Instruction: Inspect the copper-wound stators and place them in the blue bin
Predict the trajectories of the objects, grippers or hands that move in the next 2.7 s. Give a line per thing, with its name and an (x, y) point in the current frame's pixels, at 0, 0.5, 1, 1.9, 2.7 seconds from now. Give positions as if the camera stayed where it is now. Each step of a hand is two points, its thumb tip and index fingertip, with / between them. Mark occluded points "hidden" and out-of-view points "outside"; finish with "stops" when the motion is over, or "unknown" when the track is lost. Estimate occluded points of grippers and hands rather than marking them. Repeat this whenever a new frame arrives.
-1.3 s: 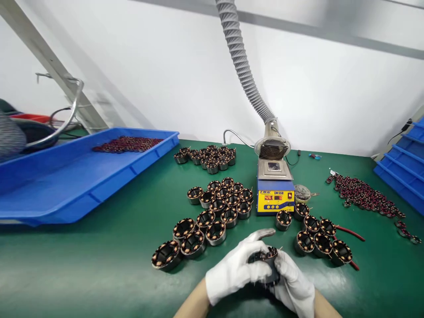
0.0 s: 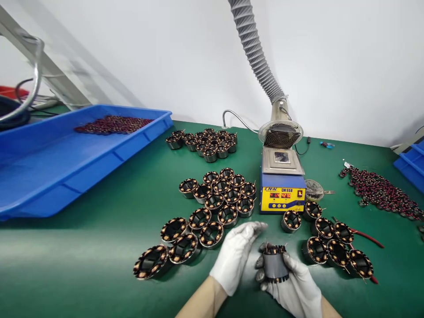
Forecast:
left hand: (261, 228)/(264, 228) (261, 238)/(259, 218) (262, 227)/(261, 226) (258, 229)/(260, 223) (275, 247)/(269, 241)
right hand: (283, 255)/(266, 253) (289, 245)/(267, 248) (285, 249)/(263, 257) (265, 272)/(273, 262) (264, 276)/(273, 266)

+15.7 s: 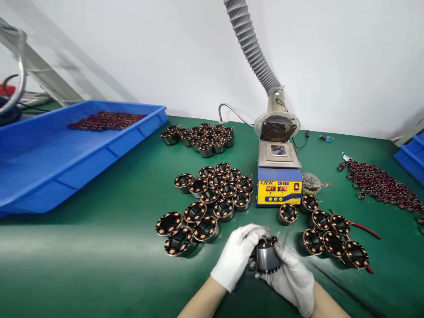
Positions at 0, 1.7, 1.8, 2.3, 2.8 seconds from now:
left hand: (258, 227)/(265, 232) (264, 231)/(266, 217) (271, 232)/(272, 229) (266, 234)/(261, 230) (268, 234)/(263, 231)
right hand: (275, 245)/(263, 240) (256, 267)/(266, 252) (257, 266)/(264, 257) (258, 264)/(267, 256) (258, 262)/(266, 256)

